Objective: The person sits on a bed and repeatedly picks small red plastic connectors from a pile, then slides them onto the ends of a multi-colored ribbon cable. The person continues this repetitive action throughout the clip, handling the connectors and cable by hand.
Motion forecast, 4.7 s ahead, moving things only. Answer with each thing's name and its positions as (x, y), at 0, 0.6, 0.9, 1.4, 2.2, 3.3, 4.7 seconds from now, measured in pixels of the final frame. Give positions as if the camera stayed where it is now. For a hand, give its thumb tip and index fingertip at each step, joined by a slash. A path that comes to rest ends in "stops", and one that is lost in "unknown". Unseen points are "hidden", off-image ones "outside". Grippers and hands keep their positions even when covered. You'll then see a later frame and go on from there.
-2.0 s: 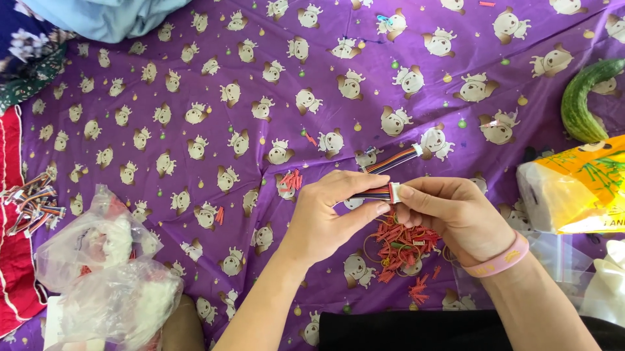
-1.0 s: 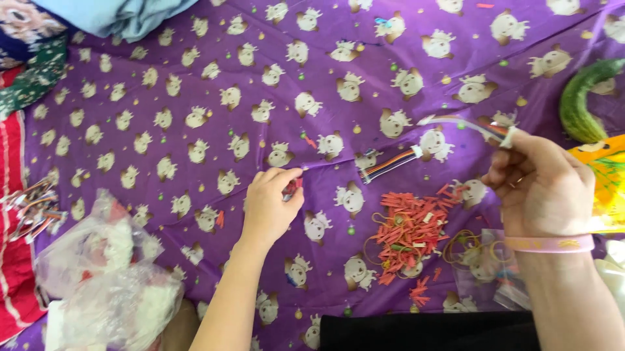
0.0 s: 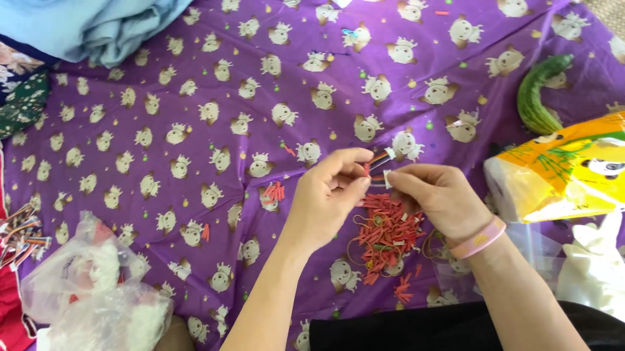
multi-colored ribbon cable with white plug: (369, 180) (358, 187) (357, 185) (355, 187) (351, 192) (462, 104) (366, 187)
small red plastic connector: (366, 169) (371, 184) (371, 180) (369, 183) (366, 189) hidden hidden
left hand: (364, 182)/(371, 158) (371, 193)/(375, 171) (371, 191)/(375, 166) (371, 198)/(371, 164) (364, 198)/(367, 177) (413, 184)/(415, 184) (372, 192)/(382, 157)
right hand: (394, 176)/(387, 182) (383, 183)/(374, 187) (385, 179)/(374, 186) (383, 180)/(373, 186) (379, 188)/(369, 190) (508, 124)/(500, 129) (391, 181)/(383, 186)

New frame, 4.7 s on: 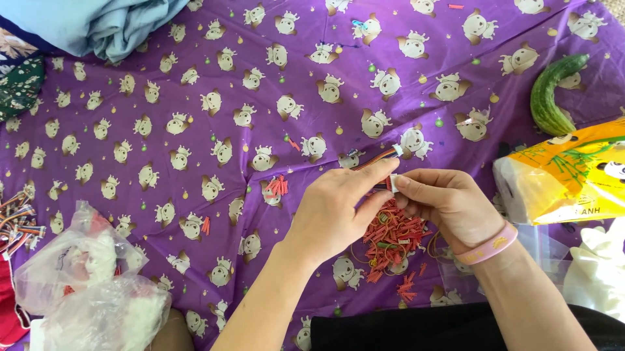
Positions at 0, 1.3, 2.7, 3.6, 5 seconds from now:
multi-colored ribbon cable with white plug: (373, 187) (362, 192) (345, 208) (483, 101) (369, 185)
small red plastic connector: (389, 183) (382, 187) (362, 204) hidden hidden
small red plastic connector: hidden hidden hidden (446, 183) (379, 183)
left hand: (380, 192)/(392, 157) (379, 195)/(381, 175) (358, 208)/(361, 196) (428, 186)/(427, 185) (378, 190)/(383, 169)
right hand: (399, 182)/(390, 186) (396, 183)/(384, 189) (378, 197)/(372, 202) (535, 119)/(521, 124) (392, 183)/(385, 187)

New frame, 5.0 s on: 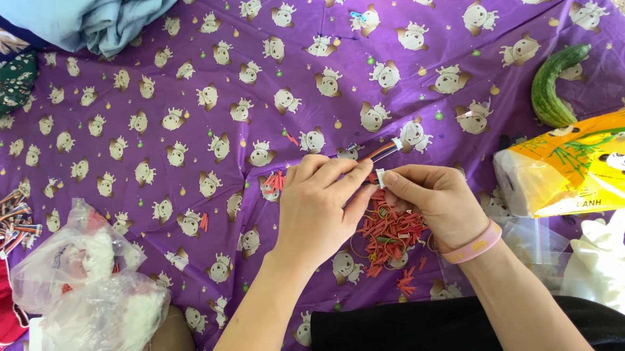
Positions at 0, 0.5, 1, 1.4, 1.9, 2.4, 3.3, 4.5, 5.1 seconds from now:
multi-colored ribbon cable with white plug: (363, 180) (358, 181) (353, 184) (342, 202) (465, 102) (477, 98) (366, 180) (397, 145) (464, 108)
small red plastic connector: (373, 178) (374, 179) (372, 183) (365, 195) hidden hidden hidden hidden hidden
left hand: (371, 185)/(376, 163) (375, 195)/(375, 154) (371, 195)/(372, 169) (369, 204)/(363, 185) (327, 177)/(328, 163) (424, 169)/(428, 175) (381, 188)/(382, 136) (295, 153)/(296, 141) (433, 183)/(427, 181)
right hand: (387, 178)/(380, 182) (388, 175)/(376, 182) (385, 181)/(372, 186) (379, 189)/(370, 195) (517, 118)/(506, 128) (533, 115)/(522, 125) (397, 173)/(387, 180) (440, 150)/(434, 158) (524, 120)/(513, 128)

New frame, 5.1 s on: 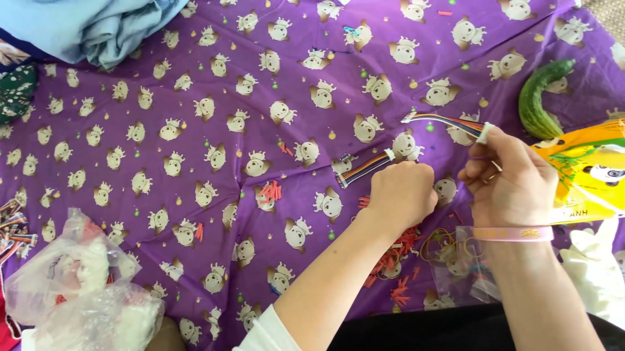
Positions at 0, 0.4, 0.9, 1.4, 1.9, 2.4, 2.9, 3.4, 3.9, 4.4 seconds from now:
multi-colored ribbon cable with white plug: (446, 120) (395, 153) (365, 180) (366, 183) (355, 185) (344, 196) (375, 157) (417, 131) (421, 131) (374, 177)
small red plastic connector: hidden (376, 163) (379, 178) (380, 180) (374, 182) (365, 190) hidden hidden hidden hidden
left hand: (422, 191)/(416, 189) (374, 173)/(380, 155) (378, 188)/(382, 167) (379, 189)/(382, 164) (373, 194)/(372, 168) (368, 200)/(366, 180) (292, 174)/(291, 160) (356, 184)/(359, 180) (385, 187)/(388, 182) (378, 179)/(395, 172)
right hand: (501, 131)/(491, 139) (427, 148)/(420, 160) (394, 175)/(386, 181) (394, 175)/(381, 180) (389, 178)/(378, 183) (381, 185)/(373, 191) (422, 158)/(411, 164) (467, 141)/(457, 144) (469, 139)/(458, 142) (401, 172)/(394, 177)

